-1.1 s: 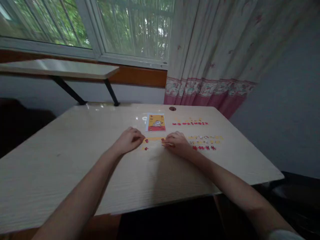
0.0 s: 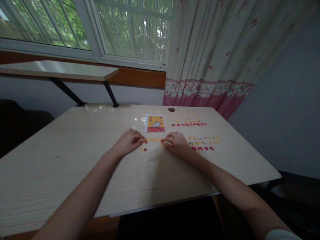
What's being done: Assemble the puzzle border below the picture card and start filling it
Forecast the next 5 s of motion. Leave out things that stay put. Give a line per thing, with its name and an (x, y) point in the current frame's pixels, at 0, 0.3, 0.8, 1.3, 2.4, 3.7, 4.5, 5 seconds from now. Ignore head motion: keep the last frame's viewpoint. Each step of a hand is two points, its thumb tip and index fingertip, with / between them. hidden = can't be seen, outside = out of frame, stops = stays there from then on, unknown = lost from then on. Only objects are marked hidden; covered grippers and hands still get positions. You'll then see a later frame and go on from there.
yellow puzzle piece with dark ring mark: hidden hidden hidden (189, 121) (168, 135) (168, 136) (163, 147) (163, 147)
left hand: (144, 141)/(145, 140) (144, 141)/(145, 141) (141, 138)/(142, 139) (142, 138)/(141, 139) (157, 142)/(159, 143) (145, 137)/(145, 138) (143, 140)/(143, 139) (143, 140)/(143, 139)
right hand: (164, 144)/(163, 141) (164, 144)/(163, 141) (185, 125)/(184, 127) (188, 120)/(191, 121) (169, 137)/(167, 134) (170, 140)/(169, 136) (165, 151)/(165, 149) (166, 150)/(165, 148)

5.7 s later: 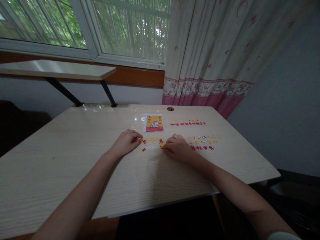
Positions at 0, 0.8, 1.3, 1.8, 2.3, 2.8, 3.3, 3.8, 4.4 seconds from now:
left hand: (142, 140)/(142, 140) (141, 141)/(143, 141) (140, 144)/(139, 135) (142, 149)/(142, 135) (142, 149)/(142, 136) (141, 145)/(142, 138) (140, 144)/(142, 139) stops
right hand: (165, 149)/(164, 149) (165, 147)/(162, 145) (164, 148)/(162, 144) (164, 148)/(163, 144) (164, 148)/(163, 145) (164, 148)/(163, 144) (173, 136)/(172, 133) (201, 119)/(198, 118) (200, 119)/(199, 119)

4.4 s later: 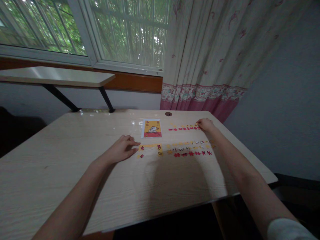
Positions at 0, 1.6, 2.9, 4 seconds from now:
plain yellow puzzle piece: (177, 125) (177, 125) (156, 137) (148, 147)
left hand: (137, 149)/(141, 145) (137, 149)/(141, 145) (144, 145)/(146, 146) (146, 148)/(144, 150)
right hand: (198, 124)/(197, 123) (178, 125)/(177, 125) (157, 135)/(155, 135) (149, 150)/(146, 146)

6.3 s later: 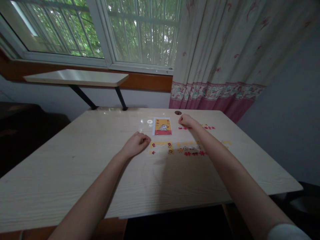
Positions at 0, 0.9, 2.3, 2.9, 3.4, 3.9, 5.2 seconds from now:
yellow puzzle piece with red patch: (206, 125) (206, 125) (206, 125) (207, 124) (207, 124) (208, 123) (168, 143)
left hand: (149, 140)/(149, 143) (149, 141)/(148, 142) (149, 140)/(148, 143) (149, 140)/(149, 142) (149, 141)/(149, 143) (149, 140)/(149, 143) (165, 143)/(164, 145)

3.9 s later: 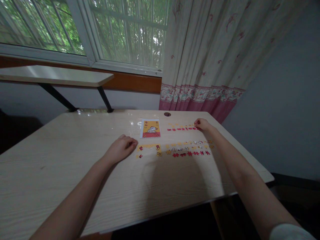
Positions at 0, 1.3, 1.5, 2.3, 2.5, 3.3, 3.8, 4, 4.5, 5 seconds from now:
yellow puzzle piece with red patch: (195, 125) (154, 145) (153, 146) (154, 150) (154, 151) (160, 161) stops
left hand: (137, 144)/(137, 146) (153, 146)/(152, 148) (152, 147)/(151, 148) (154, 150)/(151, 152) (154, 150)/(151, 152) (135, 142)/(136, 143) (136, 143)/(137, 145) stops
right hand: (196, 126)/(195, 125) (155, 148)/(156, 147) (155, 148)/(154, 145) (157, 153)/(153, 150) (157, 154)/(155, 151) (163, 162)/(164, 159) (163, 162)/(163, 160) stops

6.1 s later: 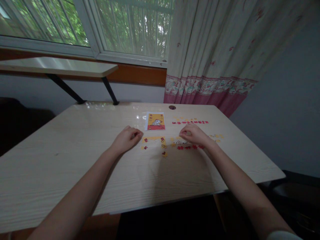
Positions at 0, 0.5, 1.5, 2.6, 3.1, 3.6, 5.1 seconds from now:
yellow puzzle piece with small red mark: (191, 119) (191, 119) (191, 119) (191, 119) (192, 118) (188, 116) (161, 138)
left hand: (141, 135)/(142, 137) (141, 135)/(141, 137) (141, 134)/(142, 136) (141, 134)/(142, 136) (142, 134)/(142, 137) (143, 135)/(144, 137) (158, 142)/(159, 143)
right hand: (180, 135)/(181, 136) (180, 136)/(180, 137) (196, 120)/(194, 121) (195, 118)/(193, 118) (193, 120)/(192, 120) (193, 119)/(188, 117) (162, 140)/(164, 140)

